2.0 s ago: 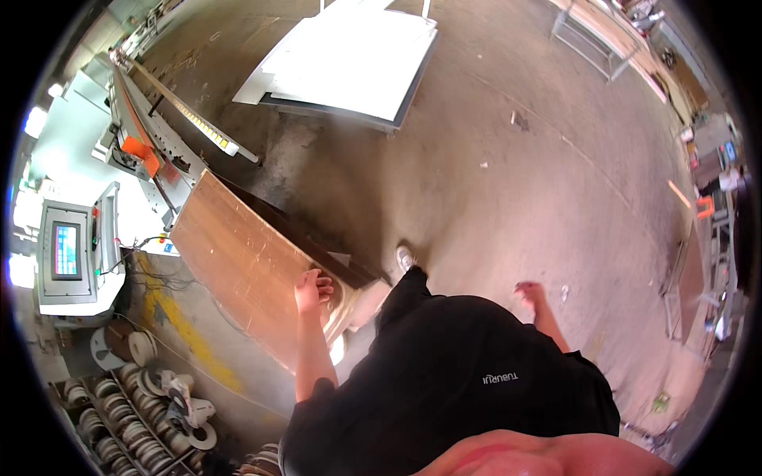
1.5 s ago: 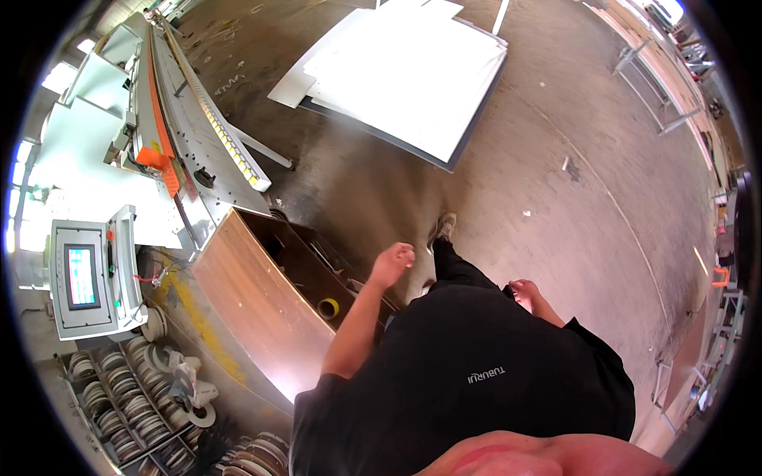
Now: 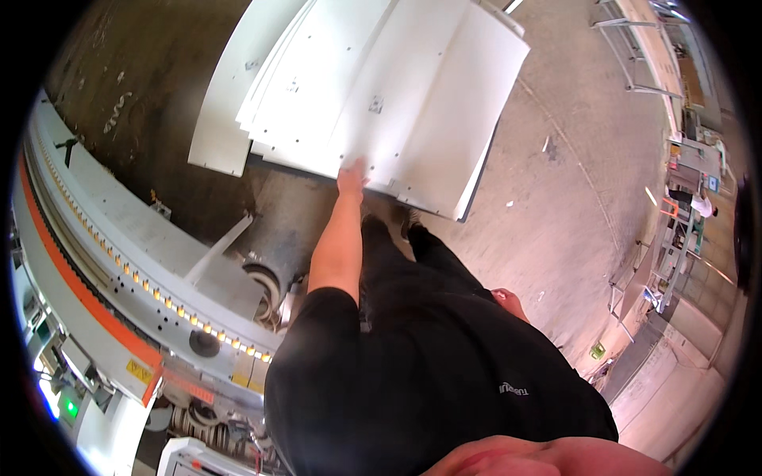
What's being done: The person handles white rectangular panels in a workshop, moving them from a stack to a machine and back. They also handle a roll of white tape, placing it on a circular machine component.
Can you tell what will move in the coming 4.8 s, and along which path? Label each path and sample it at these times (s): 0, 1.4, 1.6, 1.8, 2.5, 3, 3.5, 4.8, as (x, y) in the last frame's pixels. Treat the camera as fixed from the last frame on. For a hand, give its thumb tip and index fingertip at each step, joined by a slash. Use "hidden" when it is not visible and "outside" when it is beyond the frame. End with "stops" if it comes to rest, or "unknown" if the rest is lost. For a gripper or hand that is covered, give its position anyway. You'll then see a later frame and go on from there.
long narrow white panel with drilled holes: (393, 81) (321, 357) (303, 396) (293, 407) (288, 406) (273, 397) (260, 406) (170, 350)
long narrow white panel with drilled holes: (319, 65) (319, 65) (319, 65) (319, 65) (319, 65) (319, 65) (319, 65) (333, 47)
left hand: (354, 157)/(352, 161) (371, 419)/(373, 413) (387, 423)/(388, 420) (390, 427)/(393, 422) (413, 406)/(414, 404) (387, 406)/(384, 410) (355, 398)/(345, 406) (278, 364)/(267, 360)
right hand: (491, 292)/(491, 293) (316, 261)/(317, 256) (269, 335)/(275, 328) (258, 352)/(265, 344) (249, 369)/(259, 359) (212, 348)/(222, 338) (244, 344)/(252, 337) (323, 161)/(330, 166)

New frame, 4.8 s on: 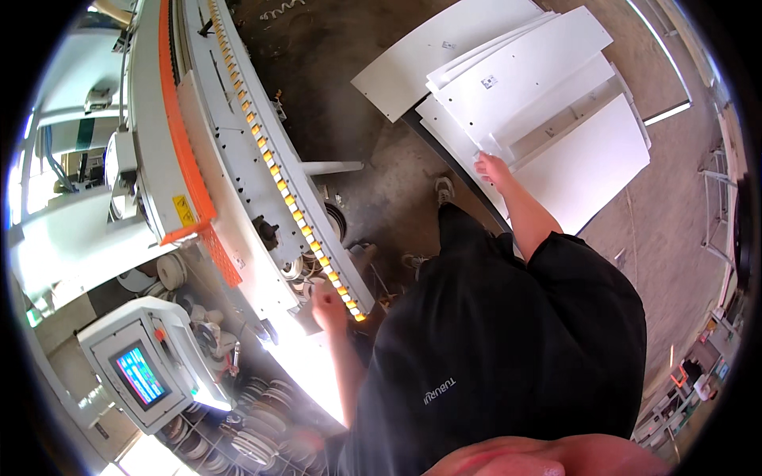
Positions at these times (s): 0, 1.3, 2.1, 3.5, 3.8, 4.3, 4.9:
long narrow white panel with drilled holes: (522, 74) (451, 176) (343, 280) (311, 362) (307, 362) (300, 349) (266, 321)
left hand: (334, 293)/(324, 284) (353, 268)/(357, 265) (345, 393)/(354, 390) (410, 417)/(410, 415) (407, 416)/(407, 415) (401, 408)/(399, 407) (382, 383)/(366, 385)
right hand: (480, 153)/(478, 160) (498, 173)/(486, 177) (383, 209)/(386, 209) (305, 312)/(304, 296) (303, 309)/(302, 294) (288, 284)/(287, 270) (287, 258)/(286, 252)

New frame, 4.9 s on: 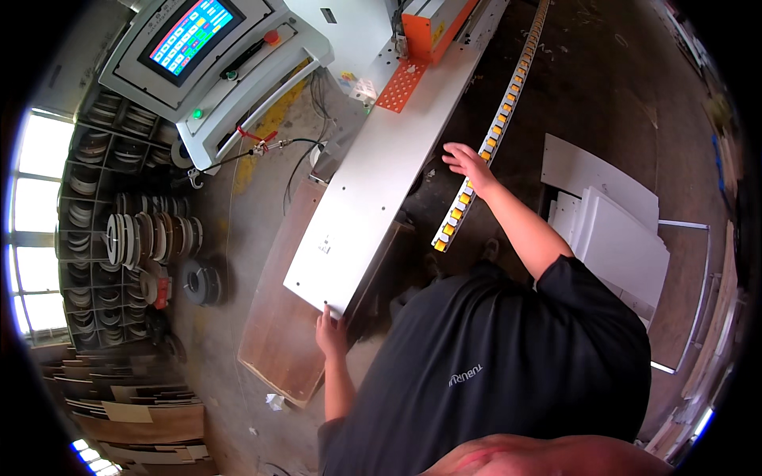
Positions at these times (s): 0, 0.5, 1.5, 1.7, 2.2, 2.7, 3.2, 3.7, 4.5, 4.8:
long narrow white panel with drilled holes: (387, 155) (391, 149) (511, 103) (511, 103) (511, 103) hidden hidden hidden hidden hidden
wide white panel: (598, 332) (598, 332) (598, 332) (598, 332) (598, 334) (596, 338) (563, 326) (525, 295) (401, 247) (390, 226)
left hand: (342, 321)/(326, 308) (365, 280)/(349, 263) (467, 326)/(476, 317) (477, 354)/(482, 345) (456, 337)/(451, 328) (520, 328)/(513, 328) (489, 304)/(488, 308) (421, 307)/(429, 314) (365, 354)/(376, 355) (356, 335)/(367, 339)
right hand: (457, 149)/(449, 146) (516, 290)/(512, 294) (516, 355)/(509, 358) (535, 353)/(527, 356) (548, 355)/(532, 354) (529, 358)/(519, 351) (551, 361)/(538, 356) (560, 320)/(550, 316) (462, 248)/(467, 255) (451, 229)/(451, 232)

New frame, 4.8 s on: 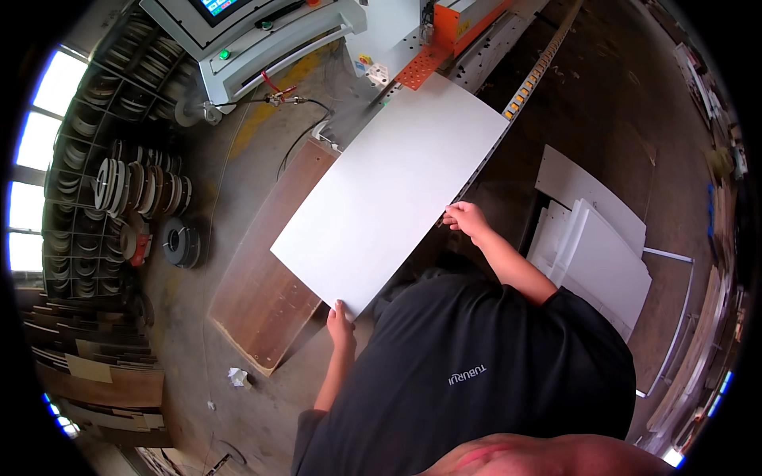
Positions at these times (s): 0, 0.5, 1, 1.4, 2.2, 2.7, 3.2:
wide white panel: (391, 190) (394, 173) (409, 154) (422, 135) (541, 102) stops
left hand: (338, 301)/(348, 308) (344, 295)/(350, 299) (353, 279)/(361, 283) (379, 242)/(389, 247) (386, 292)/(383, 291) (419, 285)/(418, 286) (434, 316)/(432, 311)
right hand: (447, 207)/(446, 211) (450, 196)/(442, 193) (467, 178)/(455, 175) (484, 151)/(475, 149) (499, 334)/(496, 343) (496, 352)/(494, 354) (514, 352)/(505, 348)

